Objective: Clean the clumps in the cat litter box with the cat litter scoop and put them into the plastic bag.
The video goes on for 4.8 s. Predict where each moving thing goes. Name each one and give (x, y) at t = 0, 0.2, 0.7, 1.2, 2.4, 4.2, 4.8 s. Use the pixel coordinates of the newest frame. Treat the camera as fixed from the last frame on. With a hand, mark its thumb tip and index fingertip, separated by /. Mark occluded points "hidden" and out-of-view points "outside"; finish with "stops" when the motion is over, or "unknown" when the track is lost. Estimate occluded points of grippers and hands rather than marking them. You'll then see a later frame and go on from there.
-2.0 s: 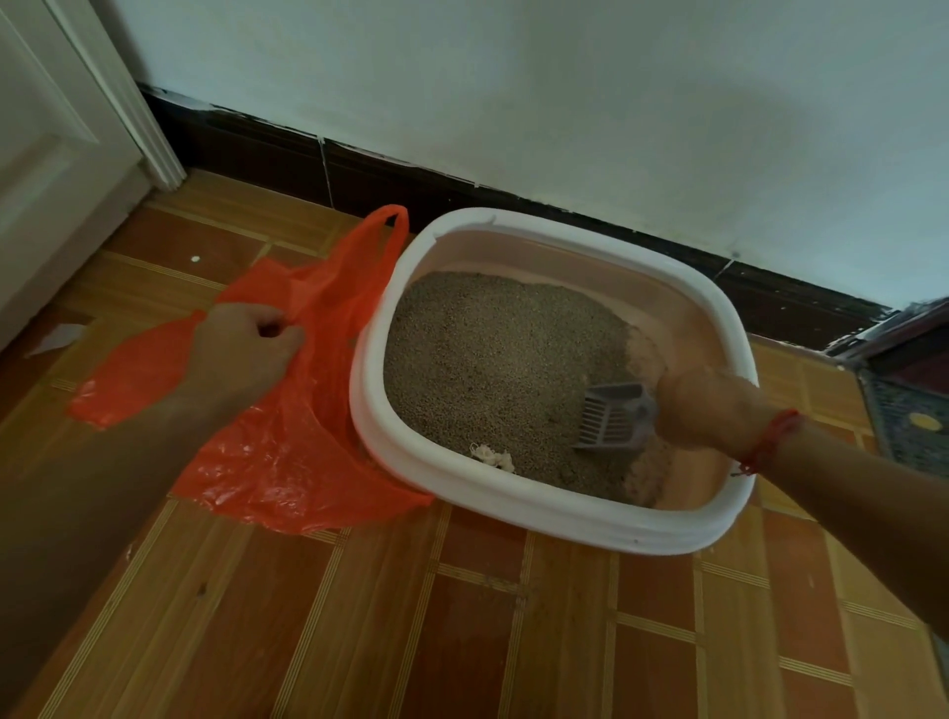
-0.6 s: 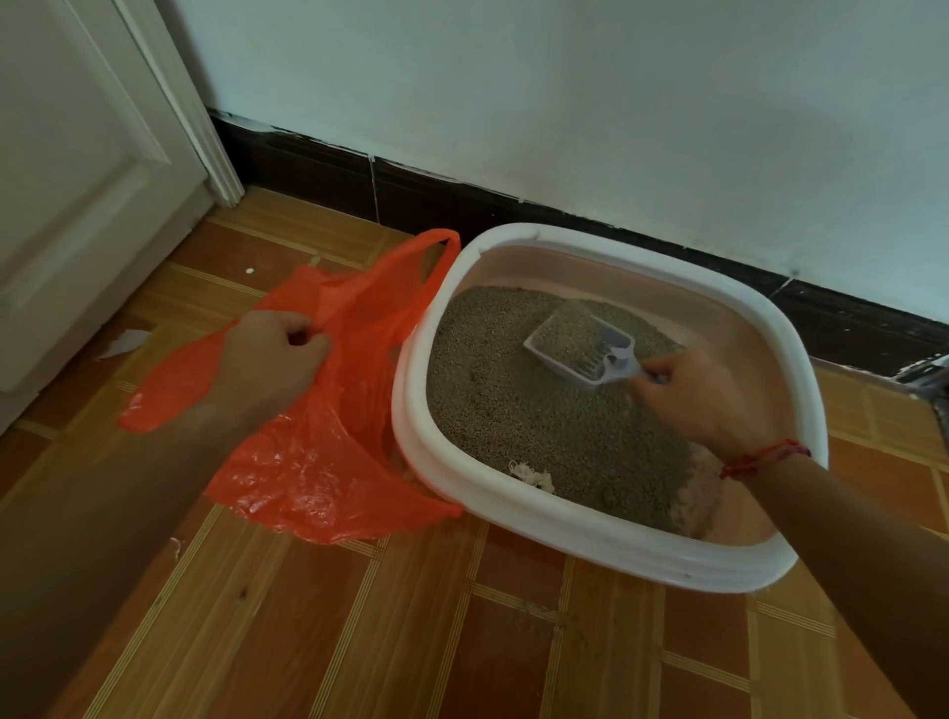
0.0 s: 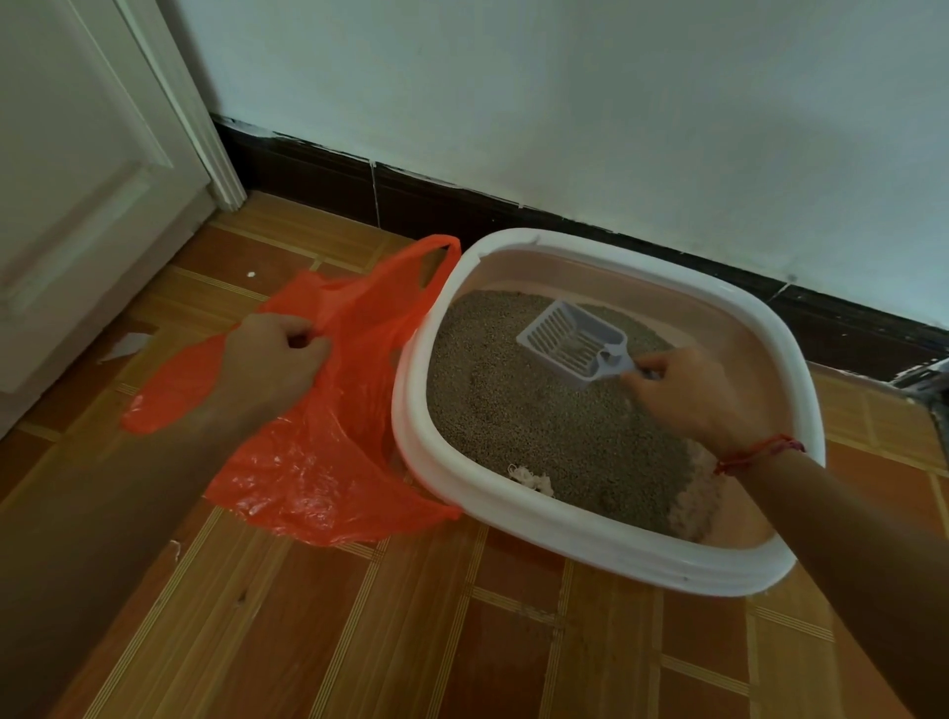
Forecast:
gray slotted litter scoop: (587, 348) (584, 349) (564, 344) (457, 360) (374, 361) (675, 498) (596, 441)
red plastic bag: (323, 412) (322, 414) (322, 412) (317, 407) (290, 411) (325, 416) (322, 417)
left hand: (323, 336)/(322, 356) (322, 336)/(325, 354) (320, 333)/(318, 356) (308, 324)/(309, 344) (278, 318)/(292, 335) (338, 344)/(338, 363) (329, 347)/(334, 368)
right hand: (622, 366)/(616, 381) (623, 368)/(614, 380) (605, 362)/(592, 363) (498, 354)/(491, 365) (419, 354)/(433, 348) (707, 496)/(718, 491) (631, 452)/(631, 446)

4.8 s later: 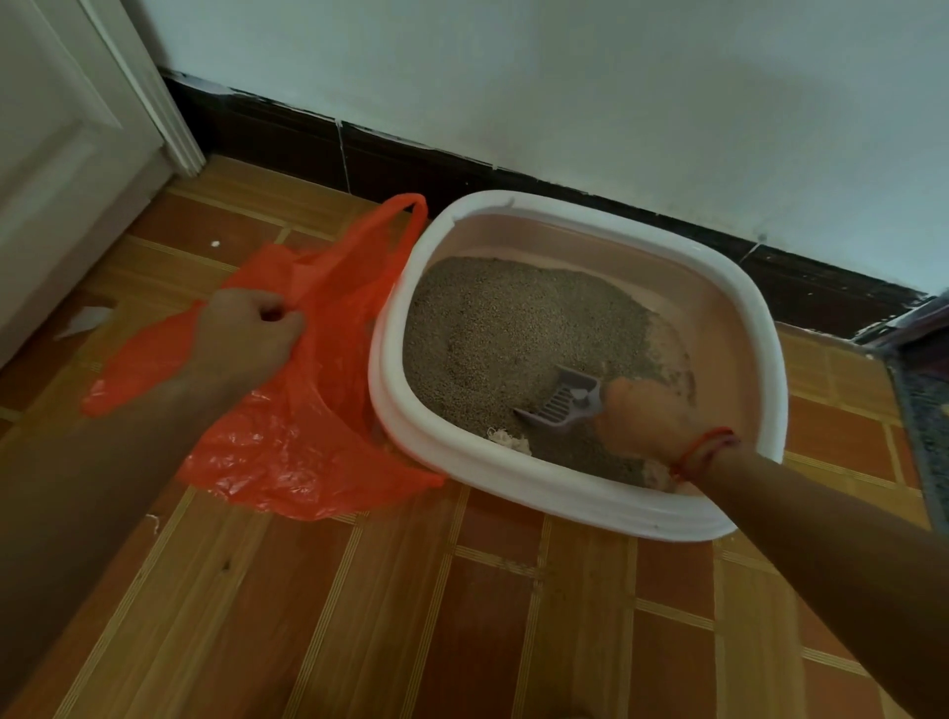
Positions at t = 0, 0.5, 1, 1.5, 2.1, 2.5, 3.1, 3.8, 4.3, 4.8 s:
gray slotted litter scoop: (572, 402) (550, 375) (563, 317) (548, 310) (541, 314) (538, 315) (437, 329) (297, 330) (333, 318) (466, 330)
red plastic bag: (297, 385) (295, 383) (295, 383) (292, 382) (294, 382) (293, 384) (293, 376) (265, 379) (261, 380) (288, 378)
left hand: (300, 314)/(306, 335) (295, 309)/(302, 326) (288, 305)/(300, 319) (284, 305)/(299, 317) (281, 305)/(285, 327) (282, 304)/(291, 322) (278, 289)/(273, 312) (237, 282)/(253, 299) (239, 282)/(257, 297) (268, 302)/(280, 325)
right hand: (606, 411)/(606, 406) (576, 383)/(586, 395) (594, 340)/(596, 349) (584, 333)/(587, 345) (577, 339)/(581, 347) (573, 339)/(577, 345) (489, 332)/(489, 339) (321, 313)/(340, 315) (385, 312)/(399, 314) (515, 334)/(516, 338)

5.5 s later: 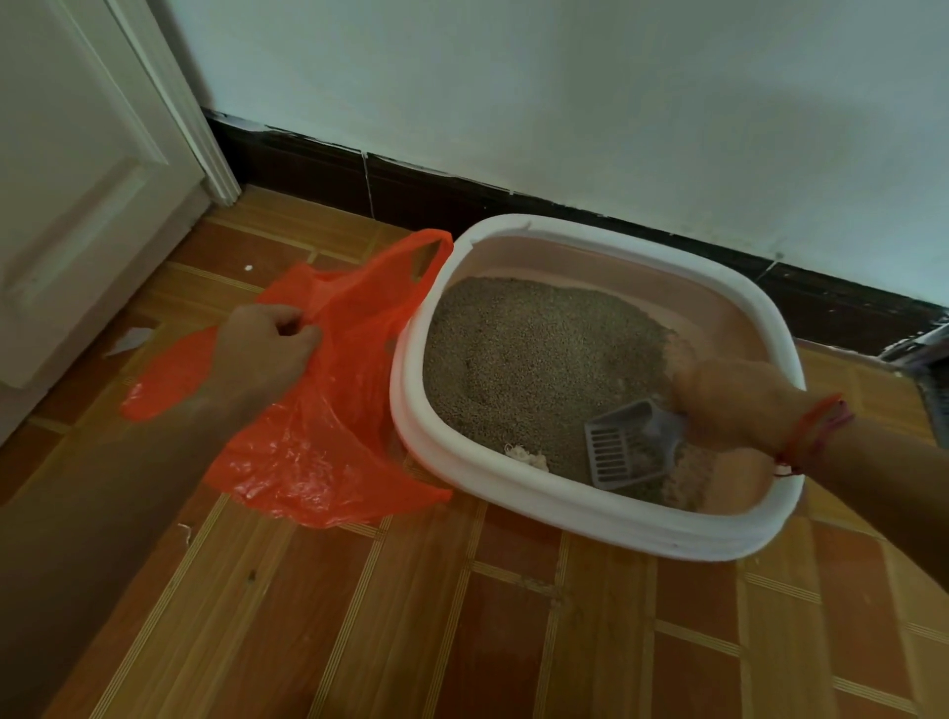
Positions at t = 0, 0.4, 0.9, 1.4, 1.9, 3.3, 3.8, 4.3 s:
gray slotted litter scoop: (644, 440) (592, 450) (523, 427) (536, 392) (575, 350) (534, 343) (405, 346) (315, 358)
red plastic bag: (319, 397) (321, 396) (322, 398) (320, 398) (318, 396) (319, 396) (300, 396) (286, 397)
left hand: (316, 326)/(318, 345) (320, 328)/(321, 345) (319, 328)/(319, 345) (315, 329)/(323, 341) (313, 324)/(314, 343) (306, 322)/(306, 342) (281, 309)/(286, 327) (264, 308)/(275, 323)
right hand: (665, 423)/(671, 408) (628, 450)/(631, 444) (545, 436)/(559, 445) (574, 414)/(571, 416) (611, 374)/(606, 378) (579, 369)/(565, 359) (455, 345)/(461, 357) (338, 344)/(354, 347)

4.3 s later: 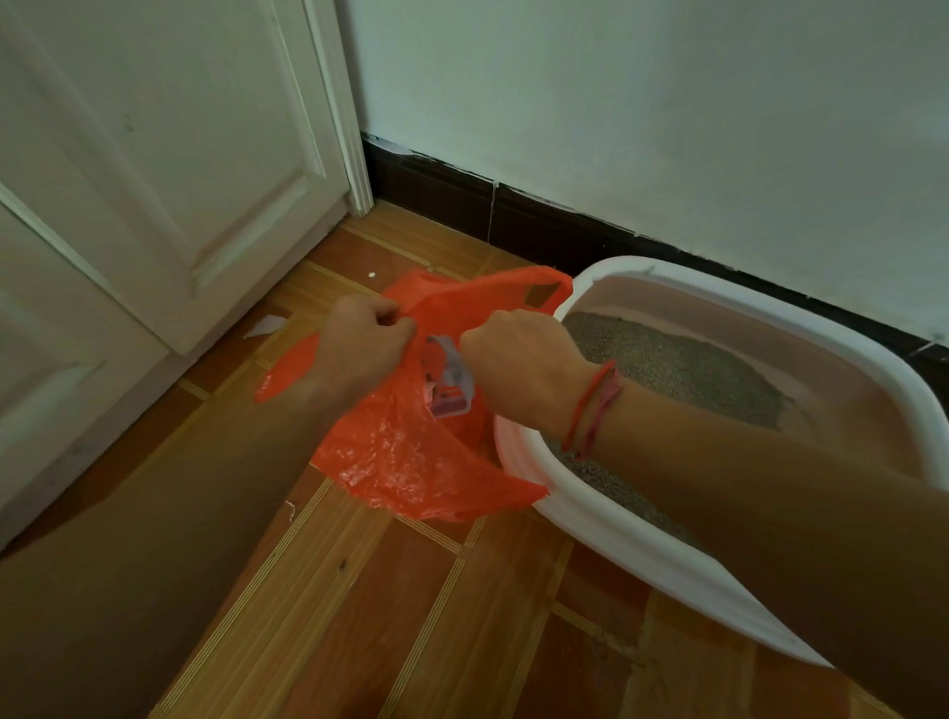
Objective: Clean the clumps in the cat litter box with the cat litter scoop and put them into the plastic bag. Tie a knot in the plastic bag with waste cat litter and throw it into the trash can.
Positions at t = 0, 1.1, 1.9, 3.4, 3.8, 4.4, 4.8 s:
gray slotted litter scoop: (451, 372) (483, 370) (684, 364) hidden hidden (380, 386) (380, 386)
red plastic bag: (411, 403) (411, 404) (428, 396) (265, 433) (264, 444) (269, 444) (270, 438)
left hand: (407, 318)/(412, 332) (416, 318)/(421, 335) (408, 316)/(415, 334) (225, 361)/(242, 367) (242, 383)/(256, 388) (255, 383)/(262, 391) (269, 403)/(256, 354)
right hand: (474, 362)/(487, 367) (530, 367)/(527, 361) (728, 397)/(721, 394) unknown

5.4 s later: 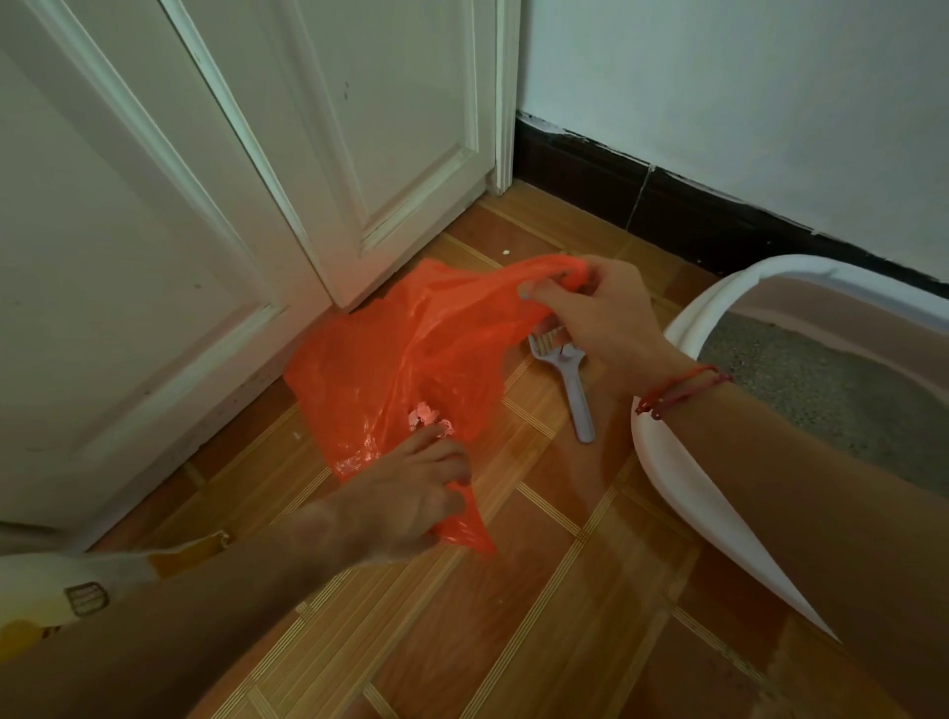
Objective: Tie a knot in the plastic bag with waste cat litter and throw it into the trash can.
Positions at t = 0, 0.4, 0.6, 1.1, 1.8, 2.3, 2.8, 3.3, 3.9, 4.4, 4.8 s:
red plastic bag: (418, 378) (444, 330) (421, 311) (408, 321) (483, 340) (461, 295) (468, 379) (437, 399) (441, 376) (438, 374) (451, 370)
left hand: (447, 548)/(460, 513) (455, 332)/(455, 346) (398, 218)/(393, 269) (380, 133)/(422, 181) (453, 257)/(451, 285) (413, 194)/(431, 245) (482, 269)/(465, 316) (445, 273)/(460, 298) (463, 295)/(460, 293) (417, 257)/(468, 271) (450, 262)/(448, 253)
right hand: (526, 282)/(535, 284) (524, 249)/(528, 258) (509, 207)/(506, 225) (396, 213)/(411, 209) (478, 133)/(470, 160) (529, 135)/(488, 132) (422, 194)/(413, 245) (464, 226)/(441, 285) (487, 227)/(460, 211) (490, 254)/(474, 233) (473, 247)/(470, 212)

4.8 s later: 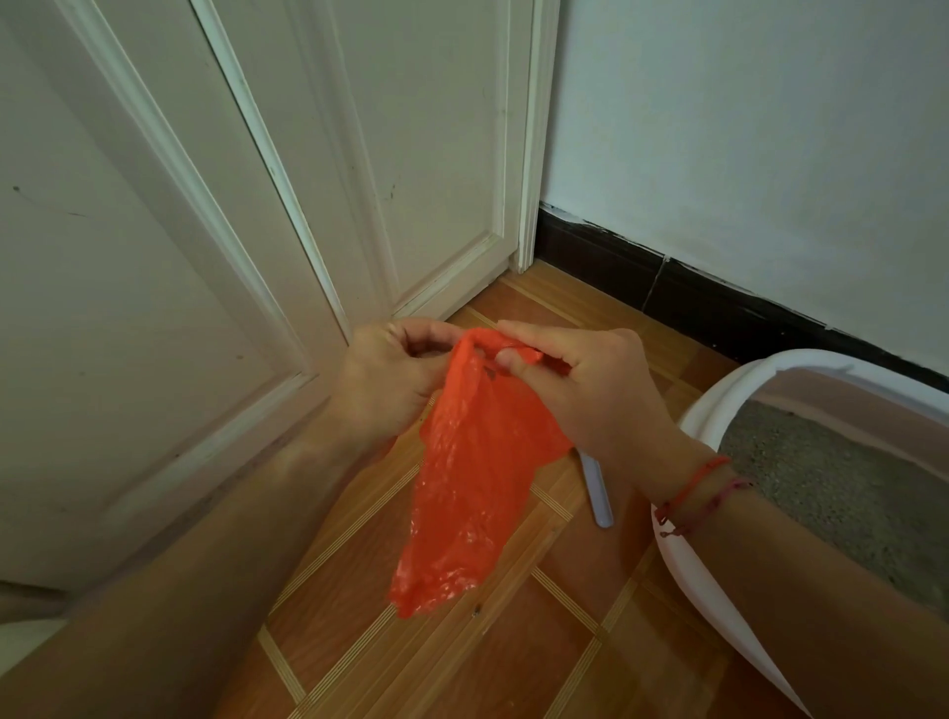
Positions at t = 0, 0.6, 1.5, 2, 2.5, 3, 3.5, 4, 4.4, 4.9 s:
red plastic bag: (477, 460) (485, 399) (505, 426) (467, 416) (494, 433) (499, 443) (497, 438) (510, 424) (563, 231) hidden
left hand: (482, 357)/(480, 346) (375, 343)/(377, 349) (392, 339)/(397, 337) (466, 369)/(453, 349) (490, 372)/(505, 363) (492, 404)/(522, 383) (505, 404)/(510, 379) (510, 397)/(519, 377) (566, 209)/(592, 102) unknown
right hand: (505, 345)/(503, 312) (596, 333)/(590, 365) (572, 349)/(560, 367) (539, 371)/(531, 379) (525, 403)/(515, 393) (512, 397)/(515, 387) (509, 407)/(517, 358) (529, 391)/(523, 359) (608, 176)/(587, 172) unknown

